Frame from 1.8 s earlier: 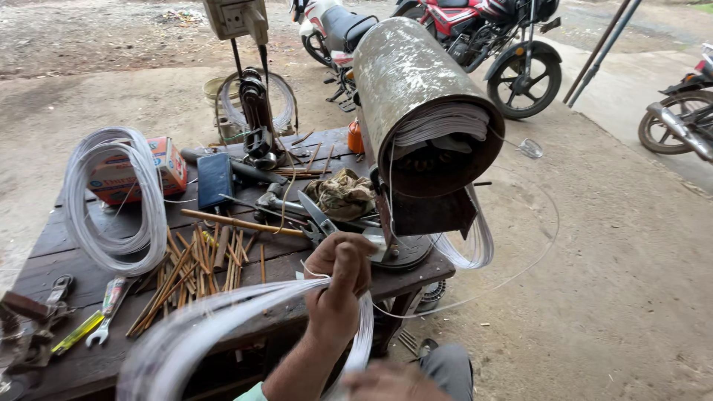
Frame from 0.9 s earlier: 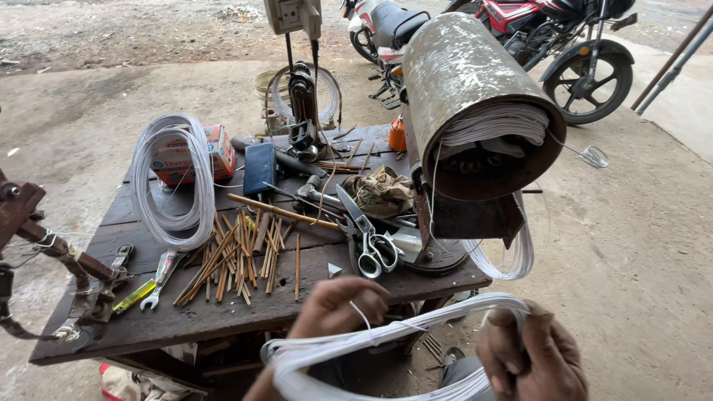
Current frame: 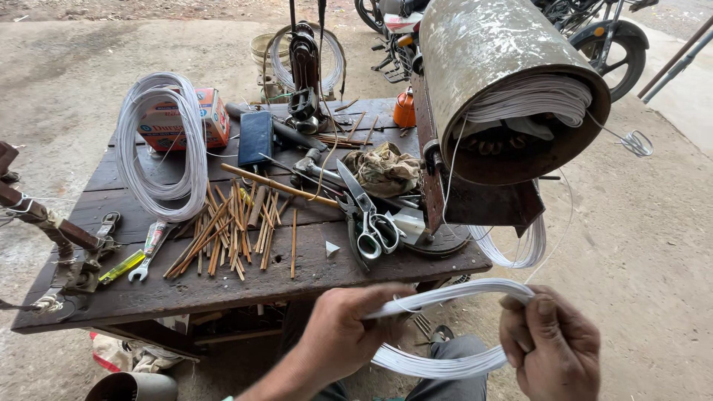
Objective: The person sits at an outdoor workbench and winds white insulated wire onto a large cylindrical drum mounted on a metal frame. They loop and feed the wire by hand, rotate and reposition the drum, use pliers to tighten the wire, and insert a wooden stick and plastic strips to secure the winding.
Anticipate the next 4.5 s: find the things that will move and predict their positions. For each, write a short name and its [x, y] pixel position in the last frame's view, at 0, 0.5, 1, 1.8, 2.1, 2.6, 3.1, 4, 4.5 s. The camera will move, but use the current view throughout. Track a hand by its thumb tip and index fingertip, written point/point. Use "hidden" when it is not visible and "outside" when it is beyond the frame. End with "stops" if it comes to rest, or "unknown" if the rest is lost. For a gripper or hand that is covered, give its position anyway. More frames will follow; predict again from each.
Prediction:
white wire coil: [446, 329] [426, 336] [407, 347] [415, 355] [417, 343] [416, 314] [408, 319] [393, 359] [464, 327]
left hand: [400, 329]/[406, 296] [371, 287]/[393, 273] [376, 277]/[360, 230] [407, 326]/[424, 296] [404, 314]/[415, 295] [403, 289]/[398, 297] [398, 335]/[414, 326] [176, 123]/[199, 126] [360, 340]/[364, 314]
right hand: [545, 297]/[506, 299] [524, 296]/[489, 305] [476, 312]/[451, 310] [434, 310]/[414, 316] [448, 312]/[427, 312] [430, 327]/[424, 313] [435, 321]/[428, 309] [406, 368]/[400, 359] [617, 317]/[570, 315]

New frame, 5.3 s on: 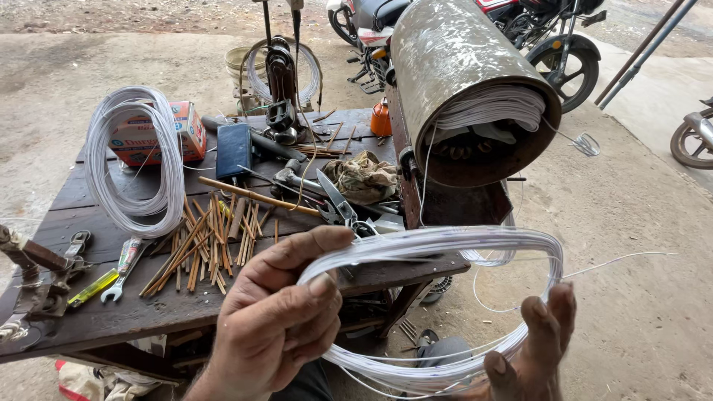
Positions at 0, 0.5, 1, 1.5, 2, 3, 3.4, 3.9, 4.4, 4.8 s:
white wire coil: [435, 306] [439, 339] [400, 308] [377, 320] [377, 331] [390, 303] [388, 307] [382, 298] [368, 269] [395, 268]
left hand: [320, 286]/[349, 239] outside/[402, 317] [414, 399]/[402, 284] [404, 376]/[371, 235] [385, 329]/[406, 267] [341, 249]/[357, 213] [326, 236]/[343, 277] [380, 249]/[388, 258] [294, 230]/[336, 188] [403, 304]/[393, 254]
right hand: [439, 355]/[515, 302] [441, 347]/[539, 314] [445, 349]/[503, 280] [449, 362]/[457, 297] [433, 367]/[445, 310] [418, 358]/[470, 302] [418, 352]/[467, 300] [391, 361]/[428, 285] [399, 351]/[450, 288] [410, 345]/[459, 283]

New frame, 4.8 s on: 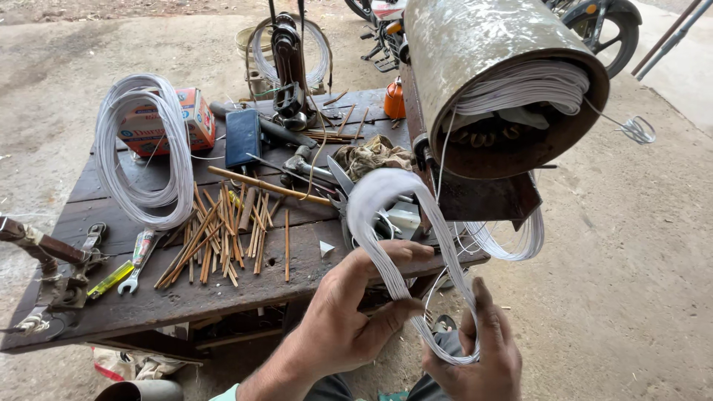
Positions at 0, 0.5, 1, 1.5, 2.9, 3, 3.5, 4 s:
white wire coil: [412, 265] [403, 279] [428, 295] [438, 298] [503, 274] [507, 275] [489, 283] [478, 271]
left hand: [420, 308]/[409, 254] [388, 291]/[396, 283] [388, 311]/[406, 309] [375, 262]/[399, 273] [478, 188]/[458, 141] [473, 188]/[459, 146] [456, 190]/[459, 159] [448, 158]/[440, 157]
right hand: [429, 343]/[482, 280] [417, 350]/[471, 281] [451, 288]/[464, 254] [489, 275]/[502, 245] [533, 194]/[551, 181] [534, 187]/[553, 174] [529, 174]/[536, 160] [523, 139]/[535, 127]

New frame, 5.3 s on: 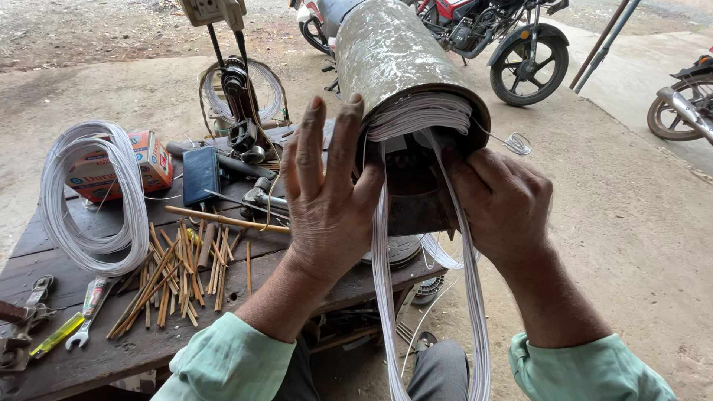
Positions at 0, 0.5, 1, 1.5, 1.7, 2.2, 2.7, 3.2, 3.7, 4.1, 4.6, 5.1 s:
white wire coil: [429, 273] [422, 279] [429, 281] [427, 276] [426, 276] [424, 261] [423, 255] [418, 233] [422, 225] [413, 221] [424, 206] [412, 182]
rusty metal swivel frame: [418, 212] [414, 210] [417, 210] [413, 211] [416, 209] [418, 208] [416, 207] [416, 208] [419, 206] [420, 205] [429, 202] [419, 213]
left hand: [377, 167]/[371, 170] [368, 171]/[364, 168] [383, 166]/[364, 171] [380, 159]/[368, 157] [381, 178]/[369, 169] [374, 166]/[360, 176] [379, 176]/[372, 166] [374, 157]/[358, 166] [377, 150]/[360, 157] [390, 244]/[399, 233] [399, 194]/[403, 183] [392, 185]/[399, 175]
right hand: [443, 169]/[446, 153] [439, 178]/[439, 155] [440, 166]/[440, 144] [441, 177]/[450, 154] [444, 175]/[451, 152] [451, 173]/[454, 155] [443, 186]/[465, 170] [451, 167]/[463, 166] [447, 167]/[469, 164] [445, 251]/[445, 230] [450, 192]/[457, 181] [443, 203]/[436, 181]

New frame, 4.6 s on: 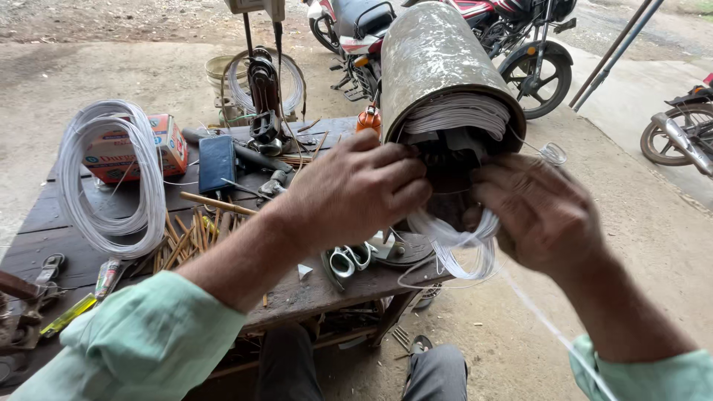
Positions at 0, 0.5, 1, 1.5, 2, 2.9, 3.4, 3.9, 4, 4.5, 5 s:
white wire coil: [451, 212] [441, 188] [448, 166] [452, 154] [452, 154] [452, 154] [433, 136] stops
large metal cylindrical drum: [448, 89] [451, 85] [450, 85] [452, 98] [451, 99] [436, 76] stops
rusty metal swivel frame: [448, 208] [436, 218] [437, 214] [430, 212] [438, 212] [401, 191] [416, 201] [428, 197] stops
left hand: [421, 198]/[424, 188] [414, 189]/[422, 179] [427, 185]/[437, 167] [364, 179]/[366, 160] [323, 174]/[319, 161] [443, 275]/[444, 239] [465, 320]/[459, 278] [294, 254]/[294, 251] [269, 233]/[272, 226] [261, 203]/[265, 204] [256, 188]/[264, 182]
right hand: [470, 201]/[477, 190] [461, 210]/[458, 188] [466, 184]/[462, 168] [478, 210]/[496, 215] [485, 181]/[506, 177] [503, 183]/[524, 167] [425, 160]/[437, 136] [438, 290]/[445, 276] [405, 317]/[407, 309] [392, 365]/[383, 360] [383, 370]/[377, 357]

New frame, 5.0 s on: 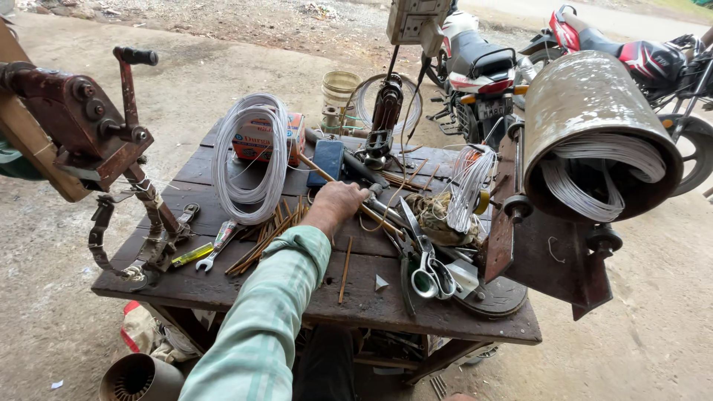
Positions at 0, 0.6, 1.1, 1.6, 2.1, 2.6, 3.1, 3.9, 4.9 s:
large metal cylindrical drum: [599, 136] [599, 136] [599, 136] [597, 137] [585, 139] [589, 137] [586, 139] [583, 133] [604, 125]
rusty metal swivel frame: [548, 251] [548, 251] [548, 251] [523, 248] [501, 243] [496, 247] [495, 247] [518, 249] [557, 263]
long bamboo stick: [351, 196] [386, 95] outside outside outside outside outside outside outside
left hand: [360, 195]/[367, 191] [382, 119]/[390, 118] outside [561, 179]/[521, 112] [525, 177]/[522, 109] [524, 169]/[525, 111] [518, 177]/[521, 111] [517, 145]/[552, 97] [566, 217]/[588, 190]
right hand: outside/[432, 394] [484, 357]/[494, 335] [659, 359]/[649, 330] outside outside outside [684, 279]/outside outside [701, 308]/[698, 241]

